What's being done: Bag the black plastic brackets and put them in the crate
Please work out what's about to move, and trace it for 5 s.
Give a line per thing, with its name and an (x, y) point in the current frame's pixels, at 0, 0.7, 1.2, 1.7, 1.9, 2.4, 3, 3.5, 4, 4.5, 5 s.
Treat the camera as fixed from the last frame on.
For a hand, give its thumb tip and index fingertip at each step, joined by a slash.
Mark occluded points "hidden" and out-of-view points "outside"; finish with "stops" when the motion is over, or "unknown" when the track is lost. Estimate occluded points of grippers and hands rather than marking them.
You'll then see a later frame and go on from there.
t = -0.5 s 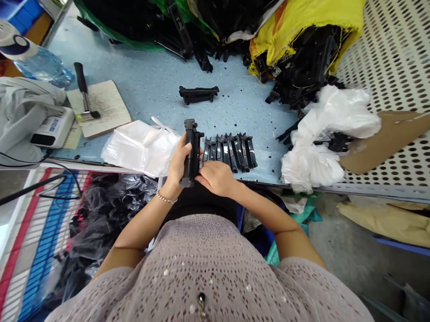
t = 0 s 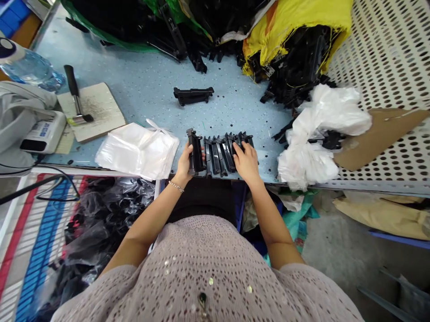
black plastic bracket: (196, 151) (189, 151) (151, 144) (175, 137) (148, 148) (165, 151) (165, 159) hidden hidden hidden hidden
pair of black plastic brackets: (215, 156) (215, 156) (215, 156) (215, 156) (215, 156) (215, 156) (215, 156) (215, 156) (204, 157) (187, 156) (171, 149)
small clear plastic bag: hidden hidden hidden hidden (142, 155) (144, 154) (161, 152) (113, 259) hidden hidden hidden
left hand: (192, 145)/(195, 141) (161, 160)/(159, 163) (155, 159)/(148, 160) (136, 161)/(142, 154) (147, 165)/(146, 160) (136, 160)/(137, 140) (161, 182)/(170, 162) (134, 242)/(128, 247) unknown
right hand: (235, 156)/(234, 146) (193, 168)/(190, 164) (162, 153)/(164, 156) (175, 155)/(176, 152) (159, 161)/(159, 164) (174, 165)/(172, 165) (172, 167)/(168, 173) (212, 166)/(216, 158) (209, 166)/(209, 161) (189, 167)/(190, 165) (172, 160)/(176, 161)

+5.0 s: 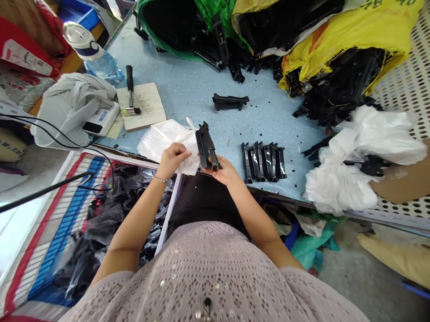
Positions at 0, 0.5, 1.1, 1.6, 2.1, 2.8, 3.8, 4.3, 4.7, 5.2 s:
pair of black plastic brackets: (207, 147) (211, 148) (215, 171) (157, 220) hidden hidden hidden hidden hidden hidden
pair of black plastic brackets: (250, 162) (250, 162) (250, 162) (250, 162) (250, 162) (214, 149) (206, 162) hidden hidden hidden
pair of black plastic brackets: (265, 162) (265, 162) (265, 162) (265, 162) (265, 162) (265, 162) (265, 162) (265, 162) (260, 161) (230, 160)
small clear plastic bag: (186, 150) (187, 149) (200, 150) (147, 231) hidden hidden hidden hidden hidden hidden
small clear plastic bag: hidden hidden hidden hidden hidden (189, 150) (196, 149) (144, 238) hidden hidden
left hand: (191, 153)/(186, 156) (179, 155)/(186, 154) (196, 171)/(209, 154) (164, 222)/(164, 220) (165, 200)/(164, 200) (187, 151)/(181, 149) (192, 173)/(206, 155) (170, 221)/(169, 224) unknown
right hand: (206, 157)/(208, 159) (209, 158)/(212, 160) (212, 174)/(209, 178) (237, 169)/(236, 161) (251, 171)/(253, 167) (215, 163)/(214, 161) (207, 169)/(204, 170) (232, 173)/(229, 165) (264, 169)/(267, 163) (233, 169)/(232, 162)

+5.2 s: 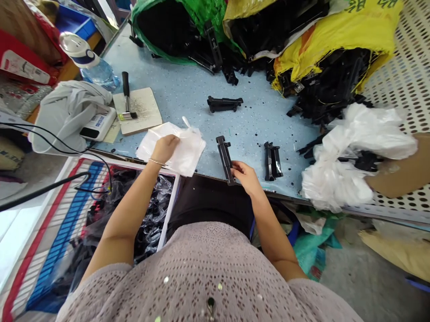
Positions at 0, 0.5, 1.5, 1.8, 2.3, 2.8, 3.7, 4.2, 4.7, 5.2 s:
pair of black plastic brackets: (225, 160) (193, 136) (200, 148) (199, 145) (213, 148) (208, 148) (224, 167) (145, 242) hidden hidden
pair of black plastic brackets: (272, 161) (272, 161) (272, 161) (272, 161) (272, 161) (272, 161) (272, 161) (272, 161) (261, 157) (214, 150)
small clear plastic bag: hidden (181, 153) (182, 151) (179, 152) (184, 151) (186, 152) (218, 156) (138, 247) hidden hidden
left hand: (181, 141)/(181, 144) (179, 140)/(177, 144) (189, 155)/(182, 155) (174, 150)/(167, 152) (178, 155)/(170, 148) (188, 154)/(178, 153) (213, 182)/(230, 172) (162, 231)/(159, 236) (174, 191)/(172, 192) (194, 154)/(191, 156)
right hand: (229, 169)/(228, 162) (196, 151)/(195, 150) (200, 161)/(198, 159) (201, 158)/(200, 157) (214, 160)/(213, 155) (209, 161)/(209, 162) (222, 176)/(222, 177) (259, 165)/(258, 157) (261, 166)/(259, 166) (214, 162)/(213, 162)

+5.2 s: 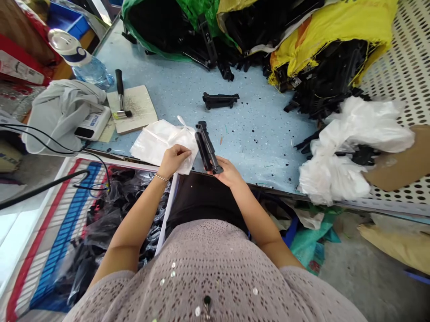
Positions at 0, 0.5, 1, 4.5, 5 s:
black plastic bracket: (220, 100) (220, 100) (220, 100) (216, 146) (233, 153)
left hand: (190, 153)/(187, 155) (179, 152)/(184, 149) (176, 151)/(184, 138) unknown
right hand: (210, 160)/(208, 160) (204, 154)/(206, 155) (209, 158)/(211, 160) (229, 159)/(226, 166) (232, 82)/(235, 75)

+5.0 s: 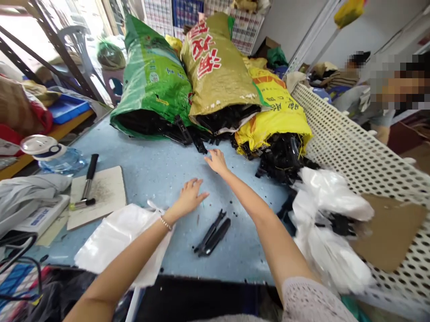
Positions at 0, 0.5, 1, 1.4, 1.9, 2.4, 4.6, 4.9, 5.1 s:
black plastic bracket: hidden hidden (197, 167) (193, 196) (185, 263) (188, 237) (215, 241) stops
black plastic bracket: hidden hidden (220, 164) (221, 179) (221, 179) (221, 179) (192, 280) (186, 265) (192, 258)
black plastic bracket: hidden hidden (195, 185) (192, 194) (186, 218) stops
black plastic bracket: hidden hidden (172, 161) (168, 171) stops
left hand: (207, 194)/(204, 181) (204, 143)/(198, 136) (197, 181)/(193, 170) (183, 199)/(189, 186) (196, 266)/(195, 235) (192, 232)/(193, 217) (200, 250)/(200, 219) (193, 235)/(196, 217) (194, 226)/(200, 227)
right hand: (206, 158)/(208, 151) (206, 144)/(208, 137) (205, 175)/(207, 174) (206, 204)/(198, 212) (201, 255)/(204, 242) (185, 282)/(193, 278) (206, 244)/(213, 240) (191, 297)/(201, 275) (195, 283)/(206, 275)

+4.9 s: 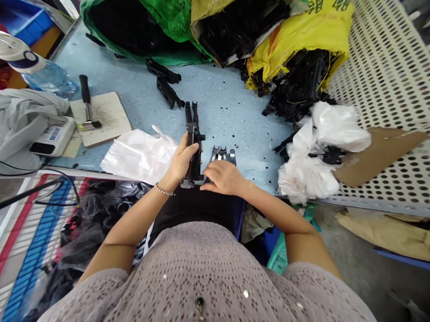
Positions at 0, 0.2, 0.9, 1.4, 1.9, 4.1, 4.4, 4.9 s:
black plastic bracket: (193, 155) (198, 157) hidden hidden (207, 165) stops
black plastic bracket: (191, 113) (191, 113) (177, 137) (182, 156) (194, 144) hidden hidden hidden
black plastic bracket: (169, 92) (169, 92) (169, 92) (169, 92) (169, 92) (192, 160) (184, 160) (175, 154)
left hand: (199, 145)/(201, 135) (199, 144)/(204, 147) (179, 127)/(185, 132) (193, 140)/(191, 147) (199, 152)/(196, 135) (187, 157)/(184, 149) (158, 161)/(150, 154) (158, 158)/(159, 161)
right hand: (198, 184)/(205, 177) (201, 178)/(209, 179) (187, 144)/(189, 139) (190, 163)/(196, 167) (190, 127)/(188, 129) (196, 182)/(197, 167) (188, 181)/(188, 172) (180, 171)/(178, 167)

